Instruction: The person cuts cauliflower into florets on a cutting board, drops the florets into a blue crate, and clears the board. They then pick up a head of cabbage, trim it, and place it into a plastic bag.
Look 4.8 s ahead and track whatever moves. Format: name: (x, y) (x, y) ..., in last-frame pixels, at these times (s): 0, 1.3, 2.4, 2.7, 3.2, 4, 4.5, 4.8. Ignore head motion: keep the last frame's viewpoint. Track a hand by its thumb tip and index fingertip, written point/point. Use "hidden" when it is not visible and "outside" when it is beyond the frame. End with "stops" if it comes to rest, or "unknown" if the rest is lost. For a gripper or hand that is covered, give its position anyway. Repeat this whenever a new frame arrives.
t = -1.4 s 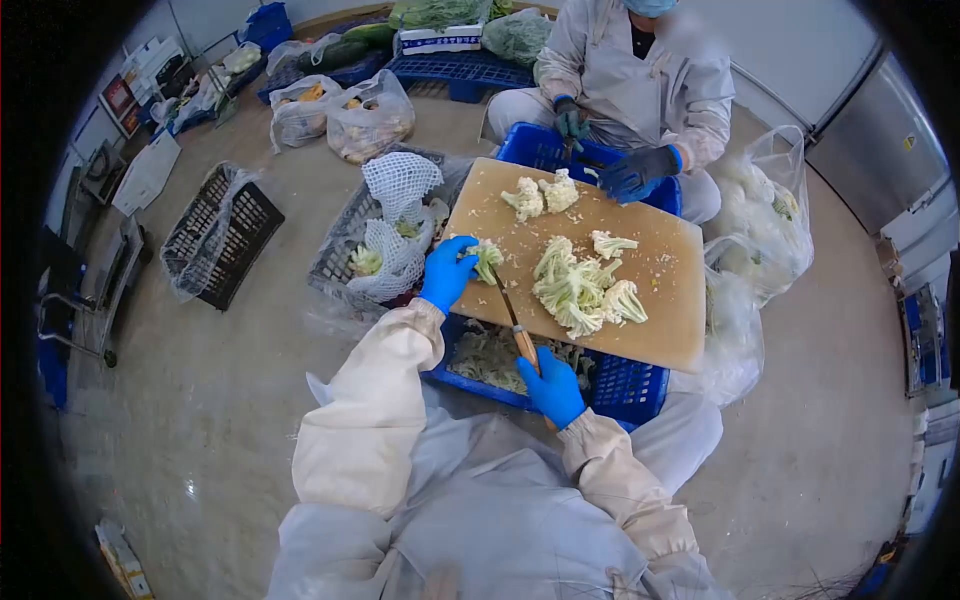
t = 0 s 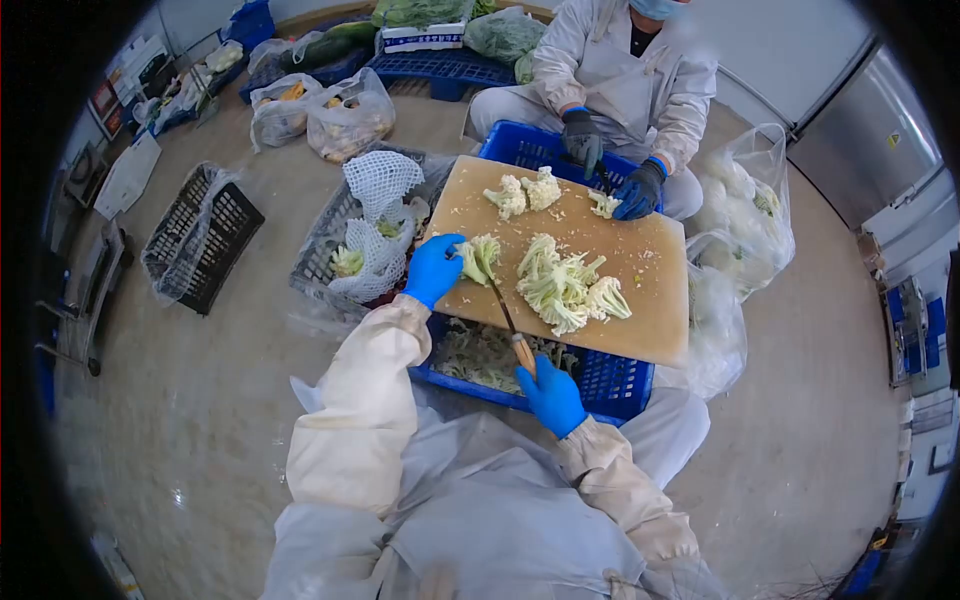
knife with wooden handle: (518, 339) (528, 344) (515, 349) (552, 375) (562, 361) (506, 332) (493, 320) (510, 317)
green-stemmed cauliflower floret: (478, 258) (484, 252) (496, 266) (506, 255) hidden hidden hidden hidden
small cauliflower floret: (542, 247) (542, 247) (542, 247) (542, 247) (549, 250) (470, 270) stops
left hand: (456, 254)/(461, 237) (434, 292)/(451, 283) (485, 263)/(485, 250) (492, 250)/(494, 235) (544, 235)/(553, 229) (461, 265)/(462, 252) stops
right hand: (520, 374)/(539, 375) (534, 380)/(554, 377) (507, 370)/(508, 382) (548, 402)/(551, 411) (558, 394)/(569, 399) (510, 362)/(526, 362) (496, 347)/(510, 346) (522, 342)/(540, 339)

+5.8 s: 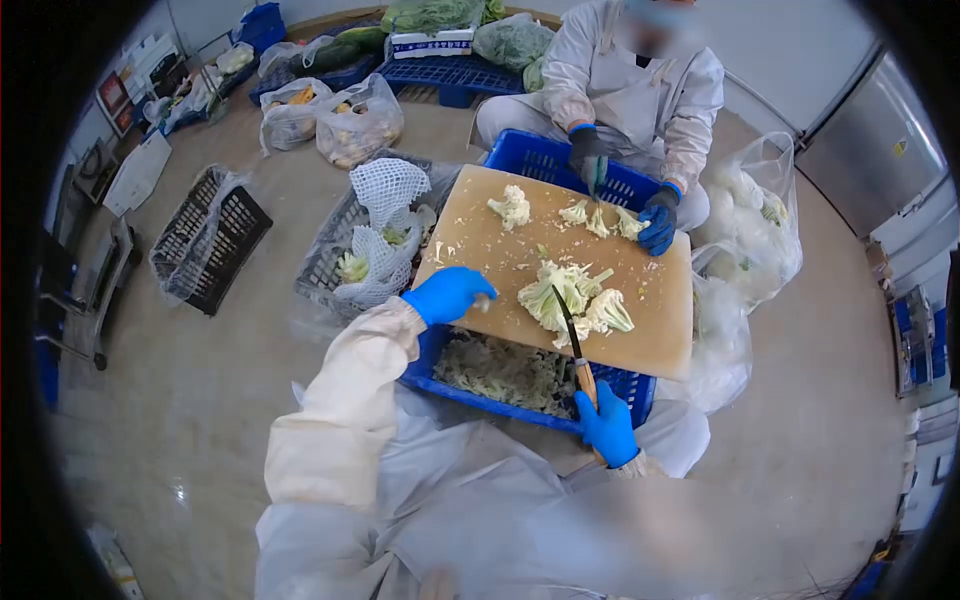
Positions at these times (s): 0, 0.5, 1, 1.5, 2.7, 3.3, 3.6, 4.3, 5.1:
knife with wooden handle: (581, 364) (612, 375) (499, 339) (482, 330) (512, 353) (481, 345) (477, 345) (577, 380) (546, 336)
long-stemmed cauliflower floret: (571, 331) (574, 342) (454, 265) (460, 271) (452, 280) (455, 295) (456, 294) hidden hidden
large cauliflower cluster: (559, 294) (559, 294) (559, 294) (559, 294) (559, 294) (559, 294) (559, 294) (559, 294) (525, 266)
left hand: (472, 291)/(489, 287) (555, 334)/(568, 329) (437, 262)/(435, 248) (448, 264)/(452, 246) (437, 277)/(437, 266) (438, 290)/(437, 283) (441, 294)/(441, 286) (521, 292)/(524, 275) (492, 272)/(515, 245)
right hand: (579, 396)/(591, 401) (596, 407)/(598, 413) (500, 368)/(512, 373) (481, 359)/(497, 363) (516, 388)/(530, 390) (482, 377)/(498, 380) (478, 376)/(496, 379) (571, 416)/(578, 418) (546, 369)/(556, 376)

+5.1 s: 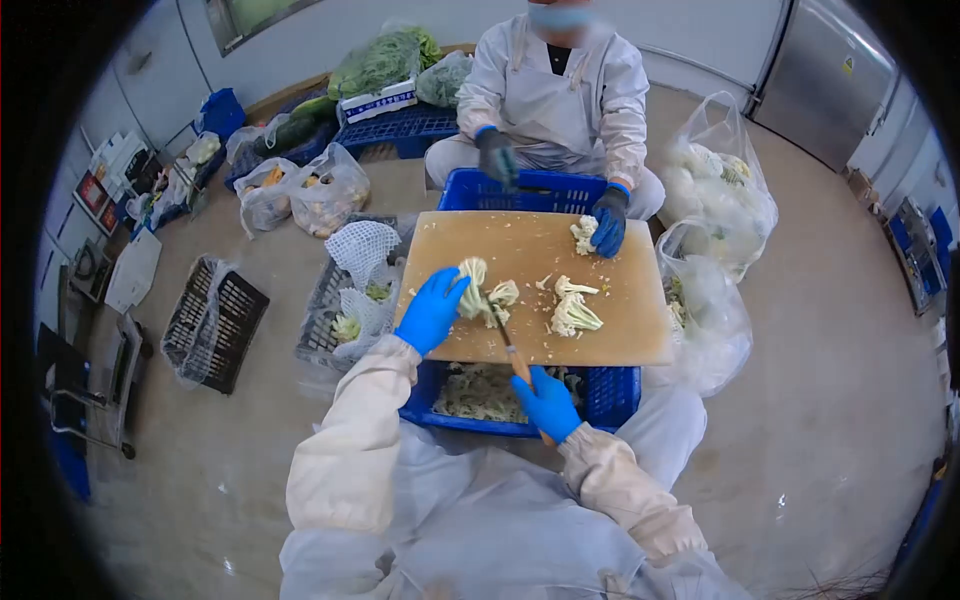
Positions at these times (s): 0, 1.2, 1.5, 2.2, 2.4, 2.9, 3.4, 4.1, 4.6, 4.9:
knife with wooden handle: (511, 351) (492, 355) (499, 357) (500, 342) (504, 341) (495, 353) (478, 357) (485, 359) (470, 370) (472, 382)
large cauliflower cluster: (478, 292) (471, 297) (463, 294) (471, 282) (471, 280) stops
ribbed cauliflower floret: hidden hidden hidden hidden hidden hidden (449, 307) (431, 321) stops
left hand: (452, 304)/(464, 275) (443, 304)/(442, 286) (441, 301)/(441, 283) (459, 290)/(447, 272) (457, 288)/(446, 274) (454, 295)/(447, 280) (447, 299)/(442, 286) (426, 314)/(422, 301) stops
right hand: (517, 381)/(531, 386) (496, 380)/(514, 379) (506, 381)/(522, 380) (502, 358)/(510, 348) (504, 353)/(514, 342) (496, 368)/(504, 351) (481, 374)/(489, 358) (485, 373)/(493, 361) (472, 389)/(480, 374) (479, 399)/(485, 384)

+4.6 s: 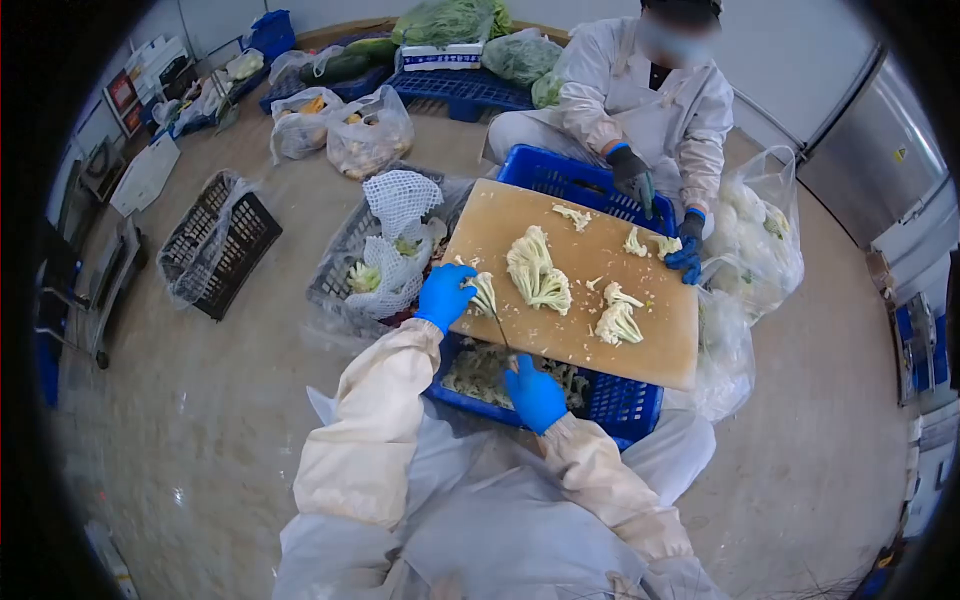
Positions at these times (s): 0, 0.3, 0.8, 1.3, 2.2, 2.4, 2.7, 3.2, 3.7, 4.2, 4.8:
knife with wooden handle: (510, 355) (512, 369) (528, 384) (578, 358) (553, 382) (539, 361) (533, 355) (572, 394) (544, 354) (531, 349) (558, 377)
large cauliflower cluster: (530, 261) (530, 261) (530, 261) (530, 261) (530, 261) (530, 261) (530, 261) (530, 261) (524, 264) (504, 284) (506, 283)
small cauliflower floret: hidden hidden (554, 287) (538, 289) (509, 294) (508, 297) (507, 295) (504, 334) hidden hidden hidden
left hand: (473, 290)/(473, 272) (467, 292)/(471, 276) (471, 290)/(480, 271) (518, 282)/(524, 266) (501, 287)/(508, 274) (501, 291)/(508, 281) (500, 288)/(508, 276) (496, 312)/(509, 305) (509, 258)/(516, 243) (488, 277)/(501, 261) (480, 280)/(500, 263)
right hand: (509, 376)/(519, 362) (517, 388)/(524, 374) (529, 401)/(538, 390) (570, 370)/(580, 359) (551, 398)/(560, 387) (536, 380)/(546, 364) (531, 372)/(542, 352) (570, 410)/(577, 399) (545, 375)/(553, 359) (532, 363)/(544, 350) (558, 395)/(566, 378)

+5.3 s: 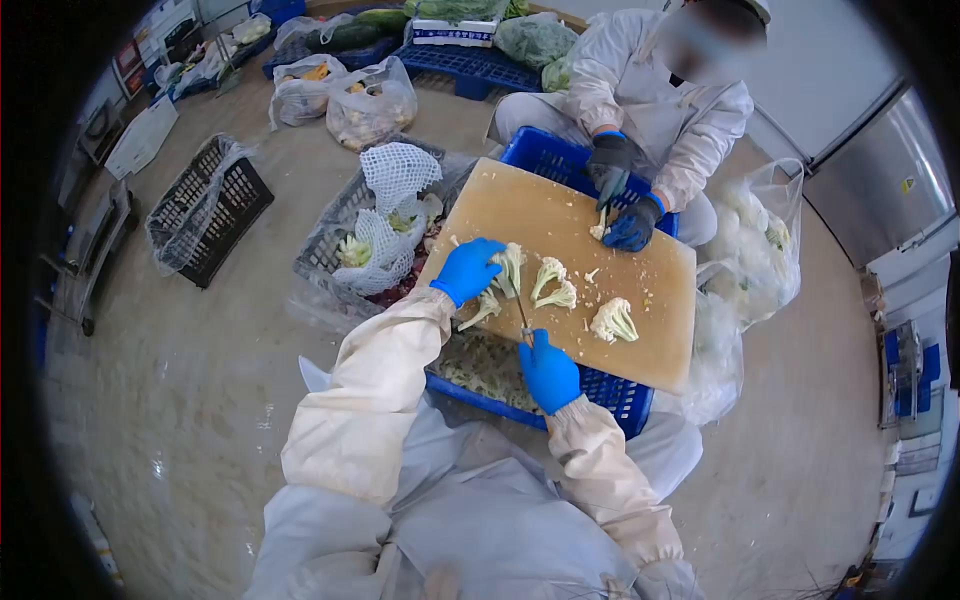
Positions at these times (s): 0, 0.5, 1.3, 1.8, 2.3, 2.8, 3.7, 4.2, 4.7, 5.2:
knife with wooden handle: (526, 331) (529, 348) (520, 336) (555, 391) (538, 352) (540, 345) (541, 348) (538, 347) (534, 335) (547, 374)
large cauliflower cluster: (507, 268) (497, 269) (491, 281) hidden hidden hidden hidden hidden hidden hidden
branched cauliflower floret: hidden hidden (534, 254) (534, 254) (512, 269) (514, 272) (510, 274) (506, 276) (508, 277) (514, 283)
left hand: (498, 267)/(503, 248) (479, 269)/(481, 253) (480, 266)/(481, 257) (485, 279)/(492, 270) (502, 261)/(506, 248) (503, 265)/(508, 251) (500, 271)/(507, 257) (502, 270)/(509, 257) (501, 270)/(512, 259) (502, 276)/(522, 262)
right hand: (521, 346)/(535, 337) (529, 365)/(541, 355) (515, 346)/(524, 341) (555, 406)/(560, 395) (532, 364)/(545, 352) (535, 361)/(551, 355) (539, 360)/(549, 354) (534, 359)/(546, 356) (531, 348)/(545, 341) (545, 391)/(558, 388)

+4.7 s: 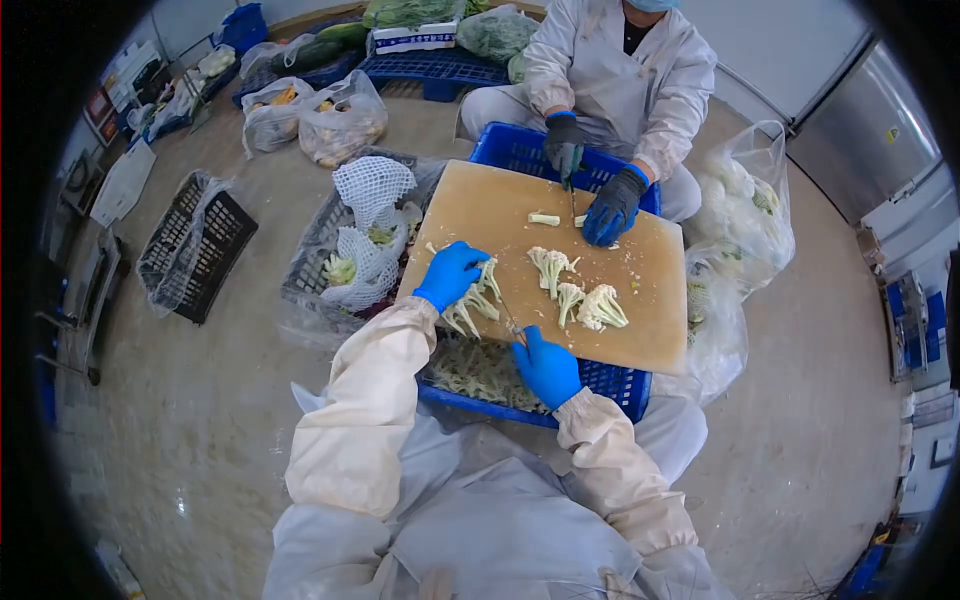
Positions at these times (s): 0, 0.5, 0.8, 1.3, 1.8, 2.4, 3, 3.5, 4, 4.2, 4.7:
knife with wooden handle: (518, 333) (537, 371) (582, 369) (540, 354) (533, 329) (599, 383) (563, 364) (557, 350) (634, 392) (633, 377) (596, 369)
broad cauliflower floret: (603, 307) (603, 307) (603, 307) (603, 307) (603, 307) (603, 307) (603, 307) (603, 307) (603, 307) (604, 310) (574, 301)
curved cauliflower floret: (550, 267) (550, 267) (553, 268) (507, 292) (509, 289) hidden hidden hidden hidden hidden hidden
slender cauliflower floret: (569, 298) (569, 298) (569, 298) (569, 298) (569, 298) (569, 298) (545, 309) (543, 309) hidden hidden hidden
left hand: (478, 271)/(488, 258) (481, 277)/(499, 261) (532, 268)/(543, 251) (503, 283)/(509, 270) (502, 283)/(514, 270) (531, 305)/(534, 289) (537, 307)/(543, 292) (534, 307)/(545, 294) (570, 314)/(569, 287) (602, 307)/(602, 286) (567, 301)/(570, 279)
right hand: (516, 346)/(530, 338) (536, 389)/(549, 383) (578, 392)/(588, 388) (535, 371)/(547, 358) (532, 343)/(546, 335) (592, 403)/(602, 400) (560, 383)/(570, 380) (554, 368)/(563, 365) (625, 412)/(629, 410) (627, 394)/(635, 394) (590, 385)/(599, 385)

